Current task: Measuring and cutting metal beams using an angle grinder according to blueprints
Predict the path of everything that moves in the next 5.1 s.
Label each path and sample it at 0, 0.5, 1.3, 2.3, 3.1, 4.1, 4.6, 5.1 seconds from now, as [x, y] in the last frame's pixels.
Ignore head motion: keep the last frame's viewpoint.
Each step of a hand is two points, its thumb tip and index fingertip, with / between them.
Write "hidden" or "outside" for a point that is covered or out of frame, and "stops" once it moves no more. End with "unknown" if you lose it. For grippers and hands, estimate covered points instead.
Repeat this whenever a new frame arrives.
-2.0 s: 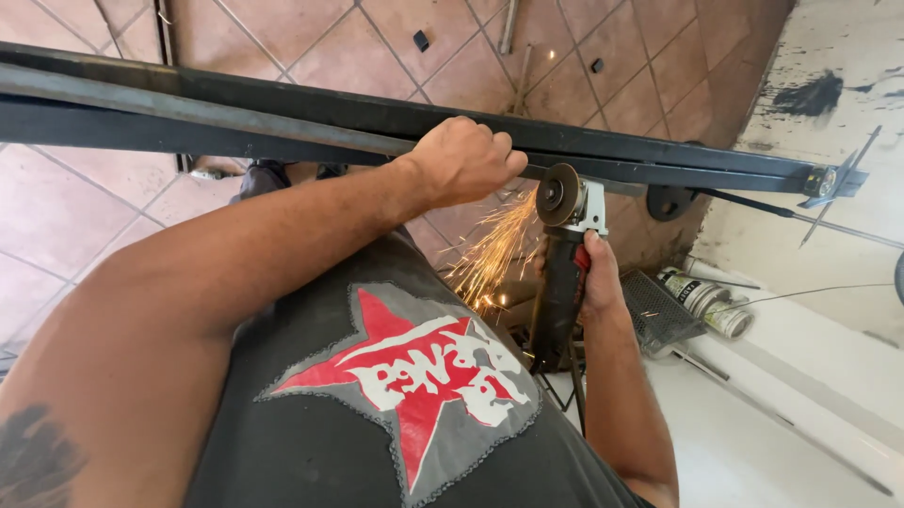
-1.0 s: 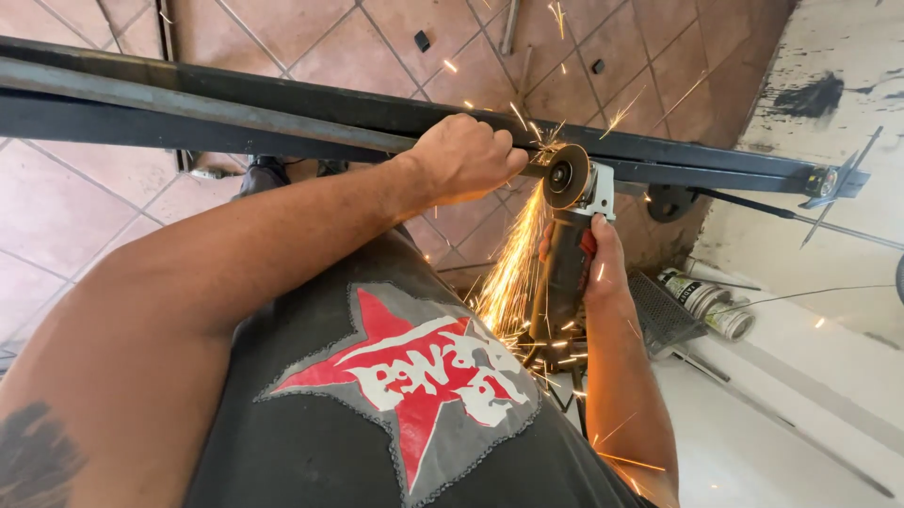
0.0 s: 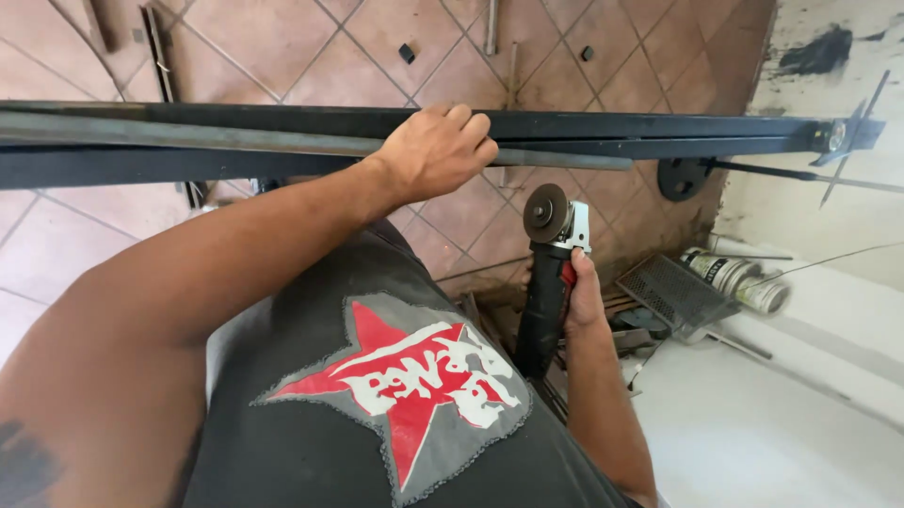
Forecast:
black angle grinder: [549, 274] [551, 272] [551, 263] [549, 262] [548, 262] [544, 266] [544, 257] [546, 254]
long gray metal bar: [304, 144] [314, 145] [311, 149] [298, 150] [290, 151] stops
left hand: [486, 145]/[479, 146] [481, 154]/[472, 160] [480, 157]/[477, 162] [481, 164]/[478, 159] [479, 157]/[474, 161] [478, 152]/[474, 159] [477, 155]/[474, 159] [478, 164]/[475, 157]
right hand: [581, 246]/[536, 253] [574, 244]/[542, 248] [570, 235]/[554, 240] [572, 234]/[551, 238] [568, 231]/[551, 236] [558, 235]/[549, 243] [563, 224]/[543, 234] [564, 221]/[534, 234]

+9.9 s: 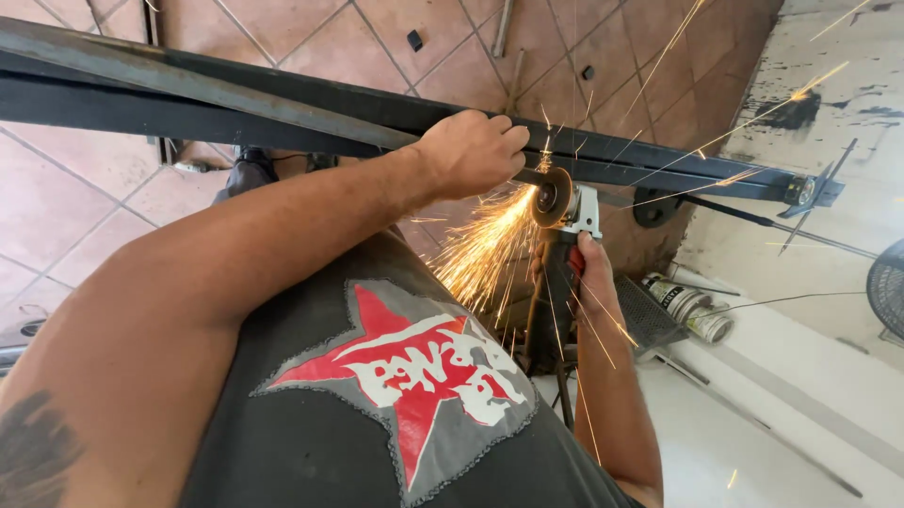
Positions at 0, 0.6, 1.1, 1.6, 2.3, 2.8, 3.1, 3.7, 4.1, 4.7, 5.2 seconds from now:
black angle grinder: [558, 258] [557, 269] [566, 264] [546, 197] [484, 356] [516, 435] [546, 407] [545, 297] [499, 240] [517, 239] [511, 239]
long gray metal bar: [304, 116] [275, 105] [269, 104] [137, 73] [119, 66] [304, 81] [514, 266] [480, 192] [468, 151] [450, 133] [446, 139]
left hand: [507, 162]/[503, 162] [511, 160]/[505, 161] [500, 158]/[495, 151] [484, 222]/[464, 206] [304, 99]/[280, 53] [338, 72]/[304, 50] [485, 249]/[493, 231] [475, 198]/[474, 186] [458, 157]/[458, 147] [445, 138]/[450, 129] [444, 138]/[442, 135]
right hand: [573, 226]/[562, 239] [580, 243]/[553, 249] [583, 259]/[571, 234] [576, 195]/[560, 155] [503, 371]/[506, 318] [528, 455]/[530, 403] [557, 423]/[551, 384] [552, 302]/[546, 283] [507, 245]/[502, 228] [526, 245]/[515, 229] [522, 243]/[508, 228]

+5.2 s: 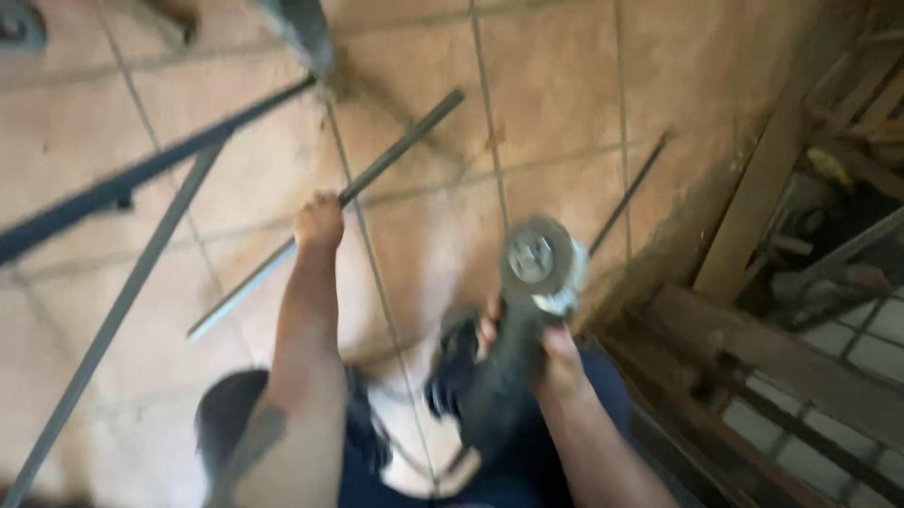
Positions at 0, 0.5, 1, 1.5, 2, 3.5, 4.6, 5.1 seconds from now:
black angle grinder: [518, 336] outside hidden hidden hidden hidden hidden hidden
long gray metal bar: [328, 210] [317, 404] hidden hidden hidden hidden hidden hidden
gray metal bar: [352, 189] [379, 332] hidden hidden hidden hidden hidden hidden
left hand: [333, 205]/[331, 201] [352, 407]/[343, 367] unknown
right hand: [549, 323]/[493, 308] outside/[541, 468] unknown

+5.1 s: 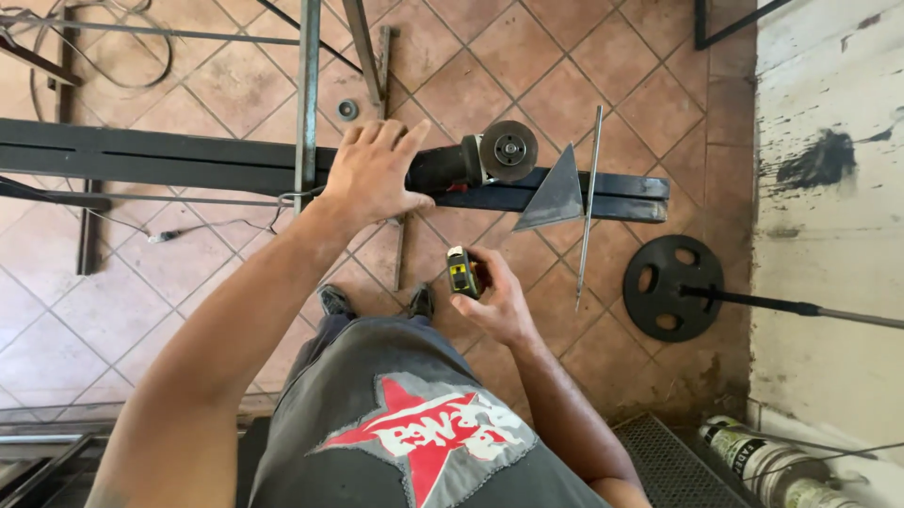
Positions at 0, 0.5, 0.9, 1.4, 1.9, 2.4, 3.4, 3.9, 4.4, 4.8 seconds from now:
black angle grinder: [452, 165] [402, 183] hidden hidden hidden hidden hidden hidden hidden hidden
black and yellow tape measure: [465, 272] [317, 315] outside outside outside outside outside outside outside outside
left hand: [427, 205]/[424, 125] [293, 313]/[289, 284] outside outside outside outside outside outside outside outside
right hand: [448, 298]/[463, 248] [296, 361]/[298, 289] outside outside outside outside outside outside outside outside

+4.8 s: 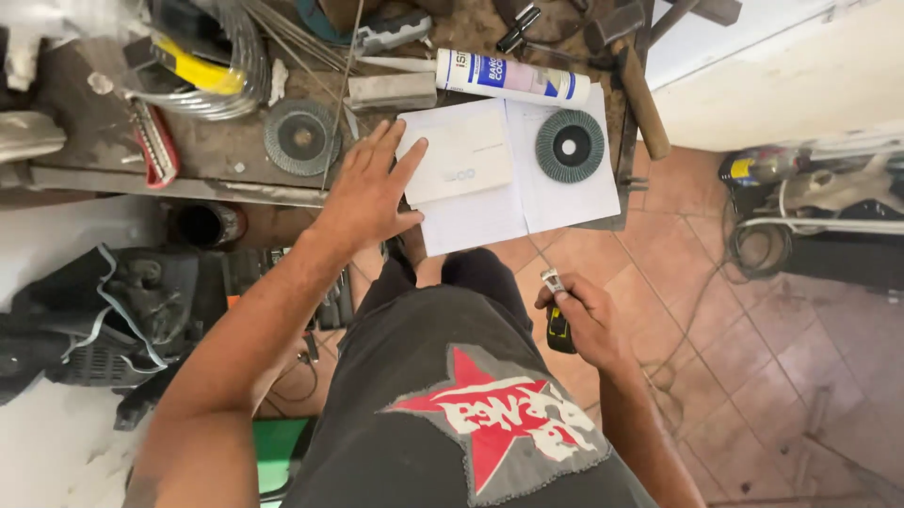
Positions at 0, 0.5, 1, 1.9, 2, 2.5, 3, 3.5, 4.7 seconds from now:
black and yellow tape measure: [561, 322] [538, 266] [500, 232] [507, 220] [511, 219] [523, 219] [532, 223] [519, 236] [567, 505]
left hand: [414, 216]/[423, 139] [411, 188]/[421, 161] [402, 132]/[398, 131] [415, 162]/[410, 144] [416, 171]/[410, 144] [415, 177]/[407, 157] [414, 172]/[409, 158] [414, 174]/[407, 162] [588, 473]/[564, 475]
right hand: [557, 289]/[541, 293] [534, 237]/[521, 242] [492, 207]/[493, 210] [499, 196]/[500, 196] [503, 196]/[503, 198] [518, 206]/[511, 207] [526, 190]/[522, 194] [515, 203]/[513, 205] [572, 468]/[555, 465]

